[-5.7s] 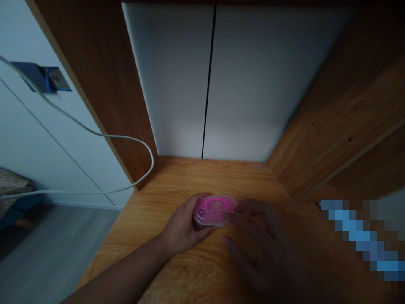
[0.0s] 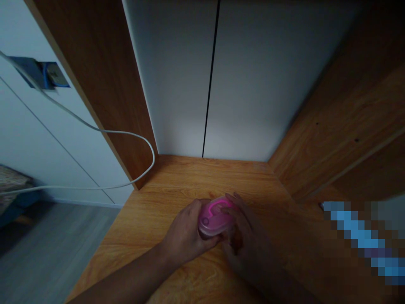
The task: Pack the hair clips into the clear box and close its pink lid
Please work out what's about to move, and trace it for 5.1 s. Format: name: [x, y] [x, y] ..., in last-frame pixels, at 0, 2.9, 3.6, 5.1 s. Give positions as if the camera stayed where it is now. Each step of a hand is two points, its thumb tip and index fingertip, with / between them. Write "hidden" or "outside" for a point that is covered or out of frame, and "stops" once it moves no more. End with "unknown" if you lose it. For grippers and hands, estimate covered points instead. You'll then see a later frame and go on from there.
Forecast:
clear plastic box with hinged lid: [216, 218] [219, 209] stops
pink oval tray lid: [216, 215] [221, 211] [221, 210] [182, 192]
small hair elastics: hidden [223, 210] [223, 209] [184, 194]
left hand: [217, 236]/[211, 205] [214, 230]/[208, 193] [214, 229]/[209, 193] [171, 187]/[185, 182]

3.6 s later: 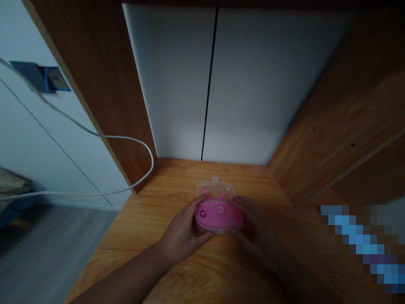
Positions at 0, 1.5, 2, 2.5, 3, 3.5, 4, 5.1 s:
pink oval tray lid: [219, 215] [180, 197] [169, 194] [172, 193] [174, 194] [169, 192] [173, 185] [164, 187]
small hair elastics: [221, 214] [183, 199] [171, 198] [175, 196] [177, 197] [171, 194] [178, 201] [178, 201]
left hand: [212, 235]/[207, 197] [169, 192]/[183, 186] [159, 183]/[176, 184] [163, 183]/[179, 182] [166, 186]/[178, 185] [159, 185]/[173, 183] [173, 186]/[173, 181] [162, 188]/[148, 178]

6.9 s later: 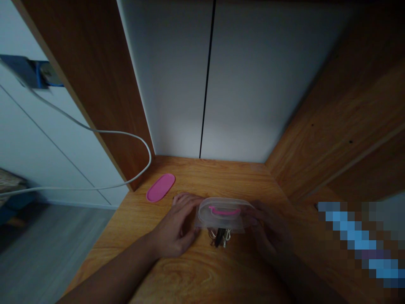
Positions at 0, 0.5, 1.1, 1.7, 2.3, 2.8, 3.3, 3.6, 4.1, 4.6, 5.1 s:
clear plastic box with hinged lid: [221, 215] [225, 212] [224, 212] [225, 209] [215, 202] [216, 199] [215, 198] stops
black snap hair clip: [219, 238] [226, 277] stops
silver alligator hair clip: hidden hidden hidden [220, 245] [220, 245] [220, 245] [220, 245] [220, 245] [217, 244] [217, 237] [215, 238]
left hand: [198, 229]/[209, 204] [196, 222]/[205, 200] [197, 222]/[208, 205] [199, 220]/[208, 200] [196, 207]/[197, 196] [198, 209]/[201, 196] [197, 209]/[201, 194] [196, 209]/[200, 189] [194, 214]/[200, 195] [202, 231]/[215, 222] [211, 243]/[217, 237]
right hand: [252, 218]/[242, 210] [254, 225]/[248, 211] [251, 223]/[243, 213] [250, 219]/[244, 205] [234, 211]/[231, 199] [229, 216]/[227, 202] [232, 212]/[231, 192] [234, 210]/[235, 189] [225, 246]/[227, 243] [225, 239]/[231, 240] [223, 243]/[226, 238]

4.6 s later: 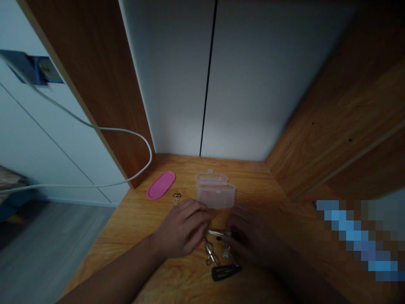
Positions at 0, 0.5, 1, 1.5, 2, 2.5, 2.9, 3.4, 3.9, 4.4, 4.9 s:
silver alligator hair clip: [217, 233] [216, 234] [215, 219] [202, 201] [201, 204] [212, 217] [211, 217] [212, 220] [213, 227] [214, 232] [213, 228]
silver alligator hair clip: [227, 252] [227, 252] [227, 252] [225, 251] [226, 231] [226, 222] [223, 217] [223, 215] [222, 225] [221, 229] [229, 219]
left hand: [203, 227]/[215, 218] [212, 239]/[218, 233] [206, 224]/[209, 224] [195, 208]/[199, 213] [200, 212]/[201, 217] [211, 229]/[214, 205] [210, 231]/[214, 206] [213, 235]/[215, 207] [214, 245]/[217, 213] [213, 253]/[220, 219] [212, 249]/[218, 214]
right hand: [225, 235]/[231, 236] [224, 238]/[226, 234] [230, 234]/[229, 213] [226, 260]/[221, 257] [225, 236]/[226, 229] [227, 225]/[224, 209] [224, 232]/[223, 208] [220, 233]/[220, 205] [220, 245]/[218, 214] [221, 232]/[216, 218] [230, 218]/[222, 206]

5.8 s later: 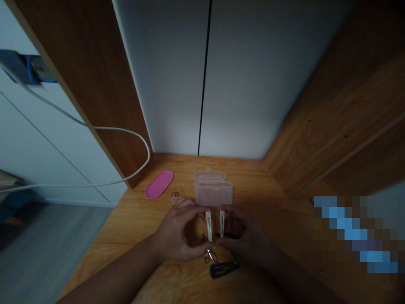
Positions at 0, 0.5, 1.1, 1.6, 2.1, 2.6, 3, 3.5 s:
silver alligator hair clip: [209, 225] [203, 216] [203, 209] [203, 211] [196, 203] [199, 206] [202, 215] [207, 222]
silver alligator hair clip: [222, 223] [224, 215] [226, 214] [227, 214] [221, 208] [225, 209] [222, 214] [222, 215]
left hand: [208, 244]/[214, 212] [203, 221]/[206, 209] [201, 216]/[203, 200] [199, 217]/[208, 207] [194, 208]/[196, 212] [200, 216]/[205, 197] [208, 235]/[206, 201] [212, 242]/[213, 206]
right hand: [216, 243]/[215, 213] [221, 222]/[216, 209] [225, 219]/[222, 218] [224, 219]/[223, 220] [223, 221]/[222, 204] [222, 225]/[219, 208] [219, 232]/[215, 215] [222, 231]/[216, 216]

